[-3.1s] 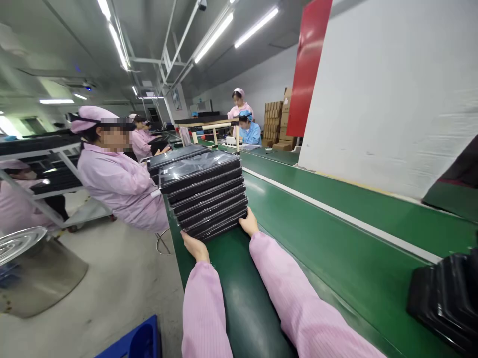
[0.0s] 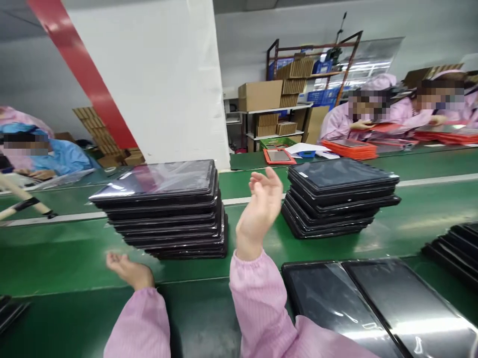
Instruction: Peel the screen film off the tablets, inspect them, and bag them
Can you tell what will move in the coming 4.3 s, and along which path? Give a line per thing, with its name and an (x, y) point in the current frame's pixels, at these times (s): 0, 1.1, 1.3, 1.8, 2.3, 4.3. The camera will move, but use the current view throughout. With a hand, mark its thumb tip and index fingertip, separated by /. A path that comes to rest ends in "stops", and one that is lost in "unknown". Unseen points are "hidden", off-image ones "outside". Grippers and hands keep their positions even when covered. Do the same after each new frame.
stack of black tablets: hidden outside outside outside outside (74, 213)
left hand: (115, 264)/(102, 257) outside outside unknown
right hand: (257, 185)/(266, 171) outside outside (7, 350)/(17, 319) (71, 260)/(79, 256) (134, 231)/(149, 224)

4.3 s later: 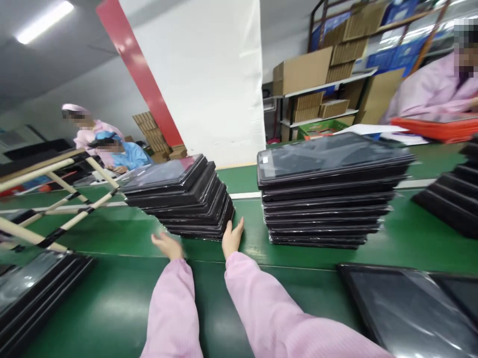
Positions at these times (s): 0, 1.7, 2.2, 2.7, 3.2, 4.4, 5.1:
black tablet: (396, 313) (396, 313) (396, 313) (396, 313) (289, 333) (222, 353) (222, 353)
black tablet: (459, 303) (459, 303) outside outside outside outside outside
clear screen film: hidden outside outside outside outside outside (206, 333)
right hand: (227, 217)/(235, 212) outside/(477, 317) outside/(464, 313) (446, 313)/(427, 286) (429, 341)/(423, 322) outside/(361, 337) outside

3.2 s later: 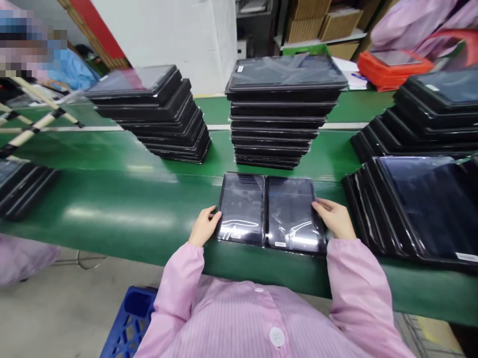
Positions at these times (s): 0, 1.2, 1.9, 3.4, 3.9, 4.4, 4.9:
black tablet: (242, 209) (202, 218) (202, 218) (210, 218) (222, 214) (225, 208) (221, 208)
black tablet: (294, 214) (235, 212) stops
clear screen film: (242, 209) (242, 209) (192, 211) (216, 224) (227, 227) (255, 221) (255, 219)
left hand: (218, 213)/(216, 207) (172, 246)/(177, 237) (164, 237)/(164, 241) (179, 243)/(179, 234) (200, 243)/(187, 226) (205, 242)/(194, 227) (187, 248)/(194, 228)
right hand: (309, 203)/(312, 199) (270, 214)/(277, 205) (252, 217)/(251, 210) (221, 179)/(223, 190) (223, 184)/(225, 186) (236, 183)/(248, 187) (240, 186)/(245, 188)

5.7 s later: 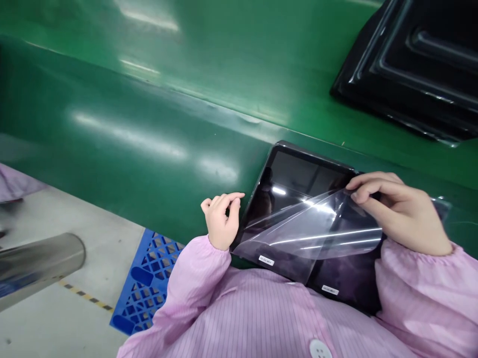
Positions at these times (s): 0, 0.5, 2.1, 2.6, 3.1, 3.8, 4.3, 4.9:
black tablet: (293, 211) (285, 213) (243, 203) (249, 202) (259, 210) stops
clear screen film: (314, 231) (305, 235) (248, 204) (237, 192) (259, 210) stops
clear screen film: (357, 261) (357, 261) (357, 261) (357, 261) (357, 261) (395, 278) (394, 271) (350, 254)
left hand: (237, 199)/(245, 198) (233, 205)/(245, 194) (229, 181)/(228, 152) (235, 182)/(232, 150) (262, 248)/(284, 240) (292, 256)/(299, 217) (279, 269)/(293, 225) (293, 239)/(313, 210)
right hand: (354, 195)/(356, 205) (346, 192)/(346, 201) (279, 174)/(275, 157) (285, 149)/(286, 140) (406, 196)/(406, 182) (426, 244)/(423, 242) (448, 247)/(441, 249) (394, 283)/(395, 288)

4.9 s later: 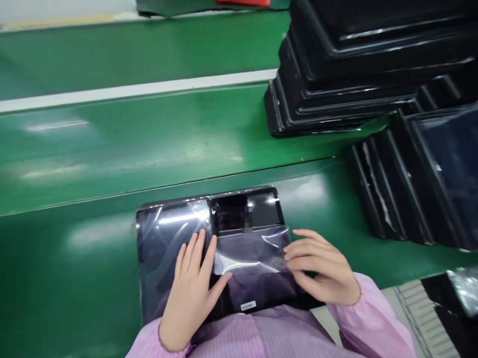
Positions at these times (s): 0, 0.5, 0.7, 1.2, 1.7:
clear screen film: (252, 261) (259, 269) (257, 262) (252, 256) (253, 249)
left hand: (224, 269)/(216, 236) (218, 260)/(217, 226) (204, 245)/(214, 213) (200, 222)/(207, 190) (222, 230)/(218, 194)
right hand: (293, 263)/(289, 271) (304, 281)/(296, 288) (291, 264)/(282, 265) (274, 255)/(265, 262) (269, 202)/(261, 205)

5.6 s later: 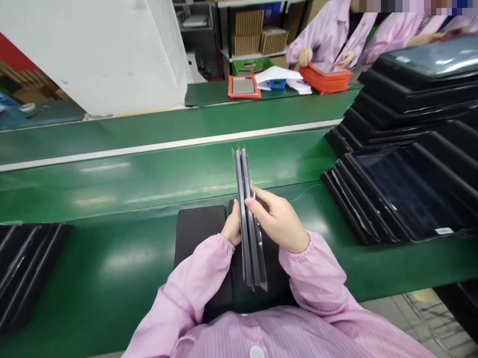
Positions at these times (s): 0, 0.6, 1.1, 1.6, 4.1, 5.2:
black tablet: (243, 219) (246, 216) (249, 214) (252, 213) (258, 252) (264, 250)
black tablet: (252, 219) (254, 215) (258, 214) (262, 212) (271, 252) (277, 250)
right hand: (244, 199)/(241, 188) (247, 196)/(241, 184) (249, 206)/(248, 176) (248, 210)/(249, 177) (273, 215)/(266, 169) (274, 236)/(271, 176)

